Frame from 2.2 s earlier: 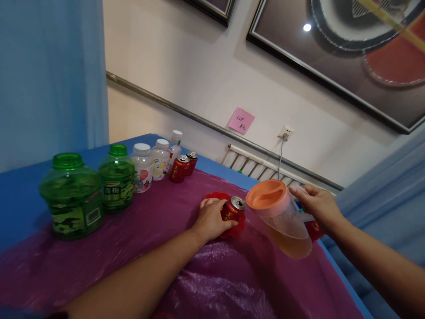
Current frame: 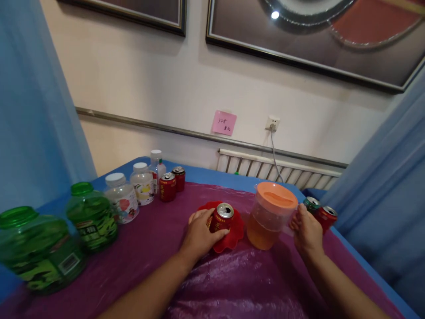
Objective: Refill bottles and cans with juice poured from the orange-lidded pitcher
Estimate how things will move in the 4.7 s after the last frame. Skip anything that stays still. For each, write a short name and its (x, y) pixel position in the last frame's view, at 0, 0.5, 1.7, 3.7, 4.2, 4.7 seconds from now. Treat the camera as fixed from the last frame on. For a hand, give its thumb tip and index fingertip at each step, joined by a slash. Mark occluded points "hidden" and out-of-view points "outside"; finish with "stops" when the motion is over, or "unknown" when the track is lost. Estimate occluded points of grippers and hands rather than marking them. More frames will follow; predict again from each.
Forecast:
red can with silver top: (222, 222) (222, 219) (230, 224) (345, 229) (341, 229) (347, 238)
left hand: (224, 231)/(217, 210) (223, 230)/(215, 212) (231, 236)/(223, 213) (218, 210)/(215, 205) stops
right hand: (301, 205)/(302, 221) (303, 219)/(296, 219) (262, 245)/(270, 219) (338, 223)/(350, 224) (334, 227)/(345, 226) (345, 230)/(357, 232)

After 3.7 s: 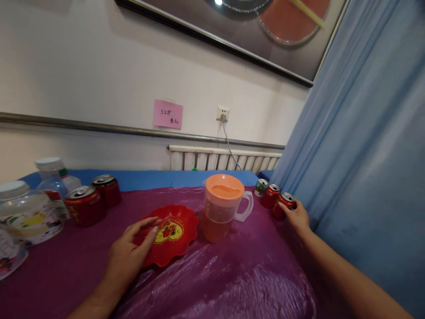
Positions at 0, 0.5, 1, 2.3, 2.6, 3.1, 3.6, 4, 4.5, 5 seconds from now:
red can with silver top: (86, 206) (86, 206) (86, 206) (86, 206) (86, 206) (81, 208) (97, 207) (177, 252) (176, 263) (145, 230)
left hand: (157, 228)/(157, 221) (158, 229)/(157, 222) (157, 231)/(158, 224) (112, 224)/(108, 217) (101, 233)/(96, 223) (98, 207)/(80, 191) (109, 205)/(92, 195) (192, 261)/(181, 228) (171, 295)/(186, 237) (157, 234)/(141, 212)
right hand: (279, 202)/(289, 200) (278, 206)/(286, 203) (284, 207)/(293, 205) outside outside outside (163, 318)/(147, 311) (173, 279)/(197, 235) (163, 308)/(181, 249) (209, 271)/(211, 243)

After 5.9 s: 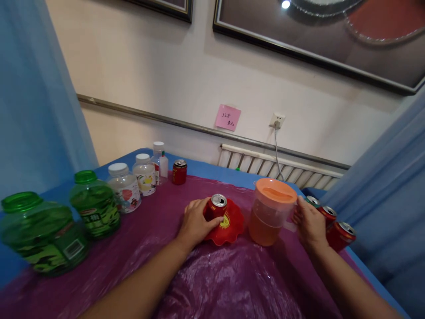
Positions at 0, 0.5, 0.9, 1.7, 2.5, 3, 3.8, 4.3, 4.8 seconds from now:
clear pitcher with orange lid: (271, 212) (270, 218) (268, 218) (264, 217) (265, 218) stops
left hand: (219, 218)/(212, 199) (222, 222)/(215, 203) (224, 225)/(216, 207) (226, 229)/(218, 207) stops
right hand: (297, 197)/(301, 212) (283, 189)/(295, 204) (275, 186)/(292, 200) (266, 184)/(286, 197) (263, 183)/(285, 195) (264, 181)/(286, 194) (266, 180)/(289, 191) stops

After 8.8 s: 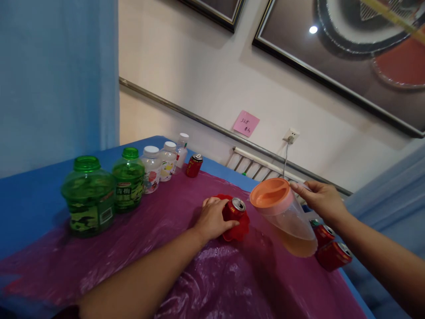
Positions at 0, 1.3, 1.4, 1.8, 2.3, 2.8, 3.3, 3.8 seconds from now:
clear pitcher with orange lid: (285, 217) (284, 219) (284, 220) (285, 219) (284, 220) (278, 222) (275, 212) (281, 213)
red can with silver top: (234, 212) (234, 212) (235, 212) (234, 212) (234, 212) (235, 212) (238, 210) (242, 208)
right hand: (289, 183)/(310, 198) (288, 185)/(309, 199) (288, 185)/(308, 200) (288, 185)/(307, 200) (288, 185)/(306, 200) (286, 190)/(303, 206) (302, 197)/(304, 212) (314, 213)/(306, 220)

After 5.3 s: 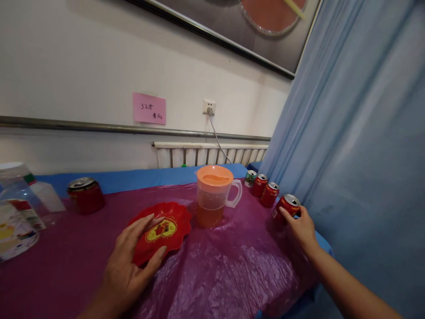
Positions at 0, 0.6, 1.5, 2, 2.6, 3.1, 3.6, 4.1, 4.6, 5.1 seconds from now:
red can with dark rim band: (86, 195) (86, 195) (86, 195) (78, 216) (114, 235) (143, 247) (140, 227) (145, 228) (149, 228) (150, 228)
left hand: (160, 245)/(154, 217) (156, 235)/(152, 218) unknown
right hand: (280, 207)/(289, 207) (276, 202)/(285, 203) (86, 235)/(88, 216) (54, 211)/(69, 199) (111, 223)/(126, 191) (175, 240)/(175, 225) (175, 281)/(162, 285) (175, 280)/(162, 286) (174, 280)/(164, 286) (173, 278)/(162, 275)

